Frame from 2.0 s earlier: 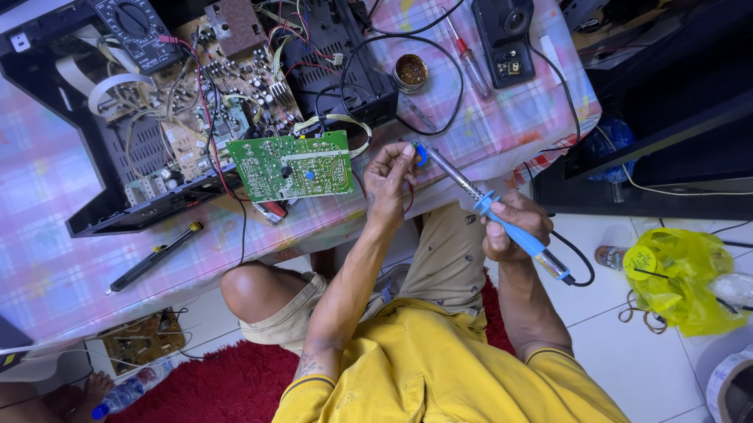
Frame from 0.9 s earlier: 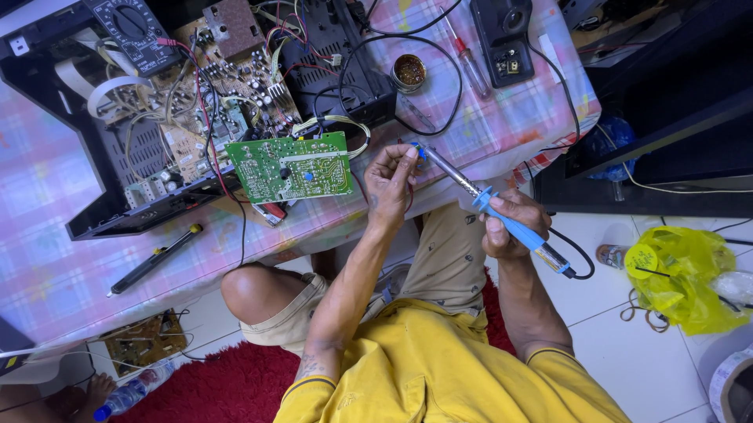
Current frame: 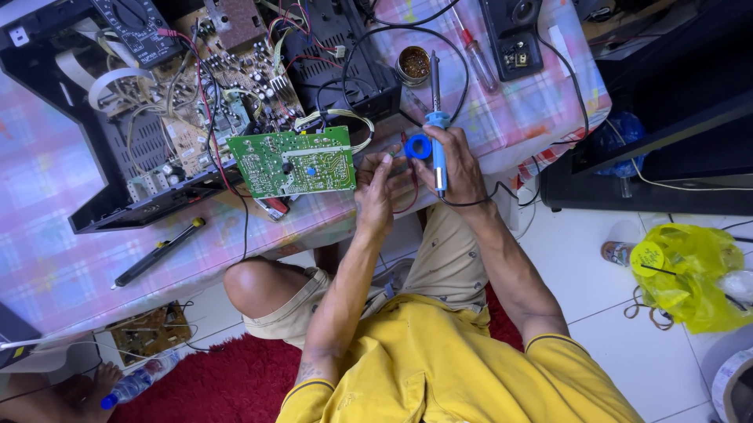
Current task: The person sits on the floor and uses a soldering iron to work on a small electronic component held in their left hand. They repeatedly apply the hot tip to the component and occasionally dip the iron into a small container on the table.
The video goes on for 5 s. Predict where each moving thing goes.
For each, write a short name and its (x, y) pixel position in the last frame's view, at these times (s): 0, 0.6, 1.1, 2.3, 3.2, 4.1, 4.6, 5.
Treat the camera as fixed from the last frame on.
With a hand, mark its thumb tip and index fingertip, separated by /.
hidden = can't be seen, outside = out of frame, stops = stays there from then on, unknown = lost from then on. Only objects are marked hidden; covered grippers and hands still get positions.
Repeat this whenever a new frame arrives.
blue-handled soldering iron: (438, 132) (454, 138) (467, 144) (496, 213) (495, 214) stops
small green electronic component: (392, 156) (414, 151) stops
left hand: (386, 154)/(387, 157) (408, 153)/(408, 154) (407, 145)/(408, 146) (409, 151)/(410, 151) stops
right hand: (418, 159)/(425, 126) (424, 166)/(444, 130) (441, 164)/(455, 141) (499, 218)/(497, 204) (497, 219)/(494, 203) (492, 220)/(488, 204) stops

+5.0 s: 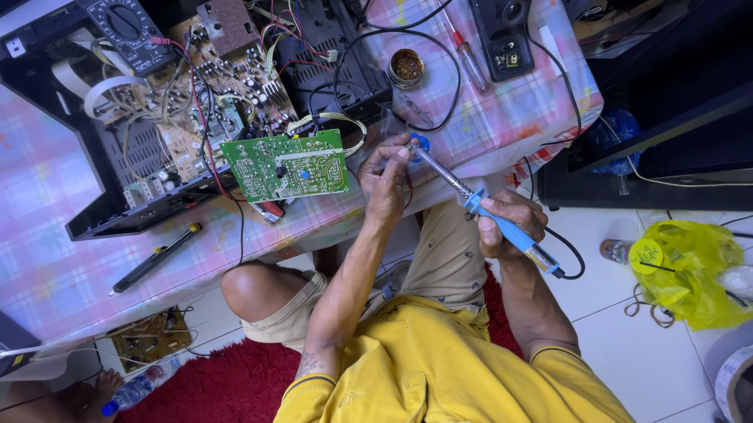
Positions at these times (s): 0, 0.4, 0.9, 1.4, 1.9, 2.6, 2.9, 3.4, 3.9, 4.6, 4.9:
blue-handled soldering iron: (484, 210) (484, 210) (491, 209) (481, 208) (480, 209) (482, 206) (527, 177) (565, 52) (555, 53) (546, 62) (546, 62)
small green electronic component: (411, 146) (411, 144) (409, 142) (407, 141) (408, 141) (408, 142) (402, 143) (426, 154) (443, 167) (431, 158) (427, 160)
left hand: (406, 149)/(408, 151) (406, 150)/(407, 150) (402, 148)/(404, 148) (399, 147)/(403, 147) (401, 147)/(403, 147) (401, 147)/(403, 147) (396, 147)/(398, 148) (420, 161)/(424, 162) (434, 172)/(438, 174) (425, 165)/(428, 165) (421, 168)/(425, 163)
right hand: (482, 217)/(479, 203) (482, 220)/(479, 204) (486, 220)/(483, 203) (479, 218)/(476, 204) (479, 218)/(476, 202) (483, 216)/(479, 199) (524, 184)/(529, 163) (564, 46)/(565, 38) (549, 52)/(548, 42) (497, 120)/(512, 94) (432, 172)/(435, 146)

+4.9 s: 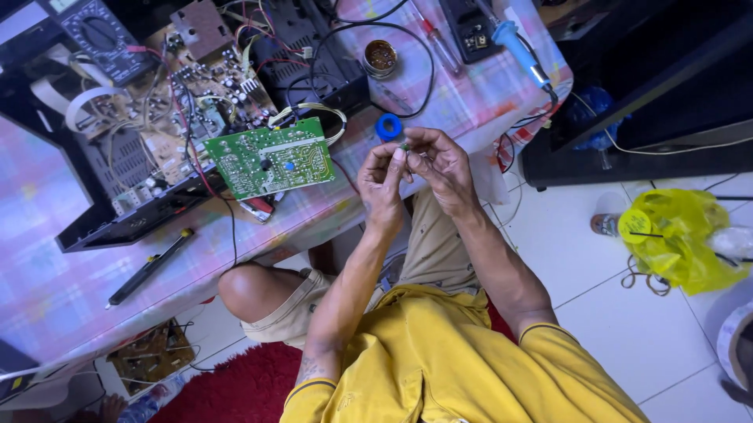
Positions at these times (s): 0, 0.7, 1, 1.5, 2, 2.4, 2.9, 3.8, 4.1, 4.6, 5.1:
small green electronic component: (405, 145) (394, 151) (397, 148) (370, 141) (376, 142) (387, 146) (381, 188) (313, 213) (301, 219) (302, 218) (296, 211)
left hand: (399, 152)/(403, 148) (392, 156)/(389, 153) (384, 155)/(386, 145) (366, 145)/(373, 140) (373, 146)/(378, 143) (389, 153)/(387, 149) (388, 194)/(379, 189) (310, 216)/(306, 210) (296, 221)/(294, 212) (304, 223)/(300, 217) (294, 216)/(290, 209)
right hand: (411, 155)/(411, 131) (396, 149)/(398, 150) (405, 142)/(399, 151) (432, 126)/(438, 121) (387, 141)/(375, 122) (390, 142)/(378, 135) (377, 181)/(379, 180) (350, 210)/(360, 205) (336, 208)/(328, 216) (304, 222)/(303, 214) (301, 213)/(298, 199)

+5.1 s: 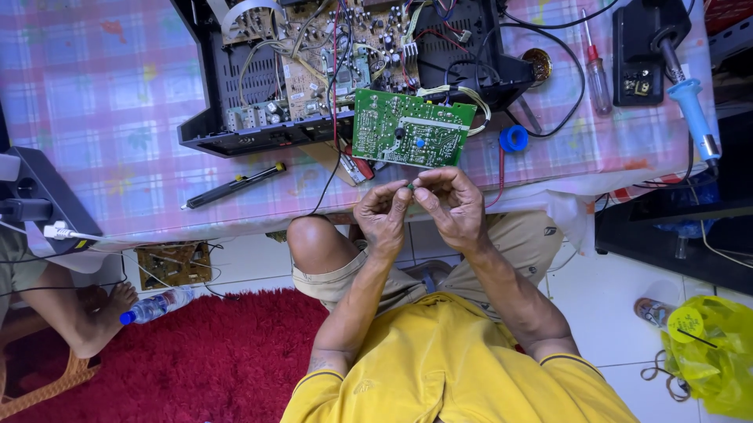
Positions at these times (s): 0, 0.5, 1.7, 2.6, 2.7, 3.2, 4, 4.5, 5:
small green electronic component: (411, 186) (408, 188) (385, 174) (459, 190) (468, 188) (469, 186) (426, 186) (437, 185) (453, 192)
left hand: (407, 189)/(404, 181) (408, 191)/(401, 182) (382, 179)/(378, 170) (451, 191)/(458, 181) (460, 188)/(469, 180) (464, 190)/(467, 181) (420, 190)/(420, 181) (432, 190)/(431, 182) (449, 199)/(449, 186)
right hand: (416, 190)/(419, 175) (410, 192)/(408, 183) (446, 181)/(443, 179) (512, 182)/(499, 182) (524, 180)/(520, 178) (536, 113)/(546, 85) (519, 90)/(537, 79) (512, 159)/(519, 160) (500, 178)/(501, 174)

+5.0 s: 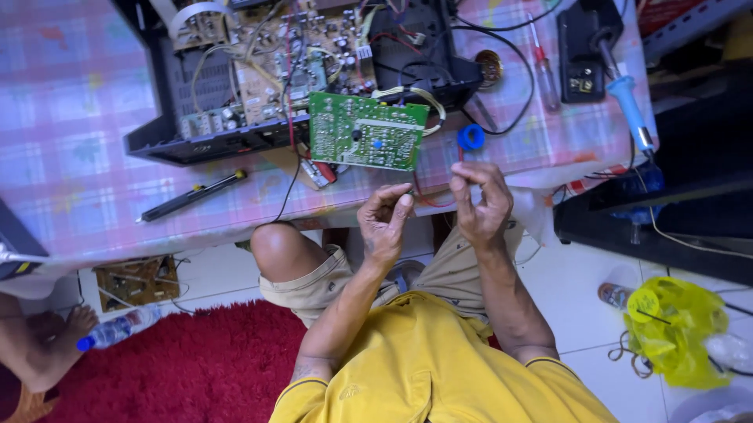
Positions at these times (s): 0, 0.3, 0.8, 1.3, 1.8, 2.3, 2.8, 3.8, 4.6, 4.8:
small green electronic component: (412, 190) (423, 196) (353, 230) (264, 213) (275, 199) (289, 194) (296, 186) (431, 181) (495, 173) (508, 171)
brown cardboard scrap: (282, 161) (282, 161) (282, 161) (282, 161) (282, 159) (284, 160) (286, 160) (312, 174) stops
left hand: (408, 197)/(408, 185) (417, 199)/(418, 189) (352, 231)/(351, 226) (256, 218)/(255, 212) (267, 204)/(268, 199) (280, 199)/(277, 193) (291, 193)/(289, 186) (425, 188)/(426, 175) (481, 182)/(474, 170) (498, 179)/(487, 167)
right hand: (454, 175)/(456, 170) (485, 147)/(498, 140) (358, 226)/(355, 211) (318, 203)/(306, 187) (310, 189)/(302, 174) (309, 195)/(313, 186) (313, 212)/(303, 174) (413, 192)/(426, 167) (515, 171)/(509, 175) (539, 167)/(524, 169)

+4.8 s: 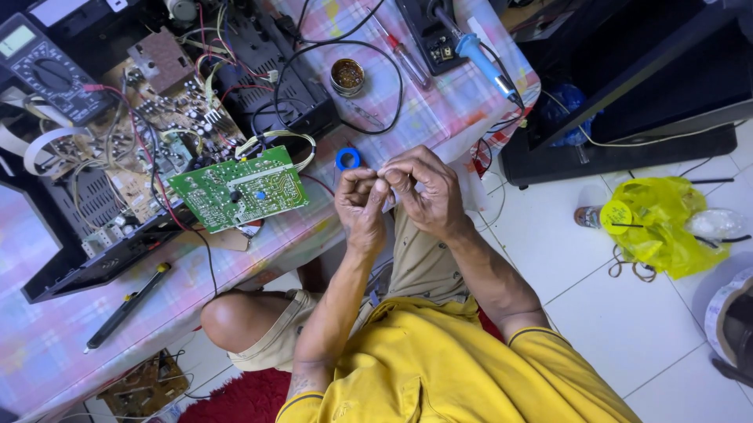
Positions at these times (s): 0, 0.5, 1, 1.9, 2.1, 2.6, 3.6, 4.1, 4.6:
small green electronic component: (380, 175) (381, 176) (384, 184) (378, 175) (380, 177) (361, 179) (351, 180) (346, 185) (352, 190)
left hand: (383, 181)/(372, 173) (382, 180)/(379, 170) (382, 189)/(377, 179) (376, 180)/(370, 170) (377, 181)/(371, 172) (359, 183)/(353, 173) (352, 186)/(345, 177) (345, 190)/(340, 183) (349, 197)/(346, 194)
right hand: (388, 168)/(381, 173) (387, 181)/(382, 164) (393, 184)/(391, 171) (390, 194)/(388, 168) (389, 186)/(386, 169) (366, 185)/(364, 170) (357, 192)/(354, 173) (353, 191)/(350, 177) (354, 188)/(352, 188)

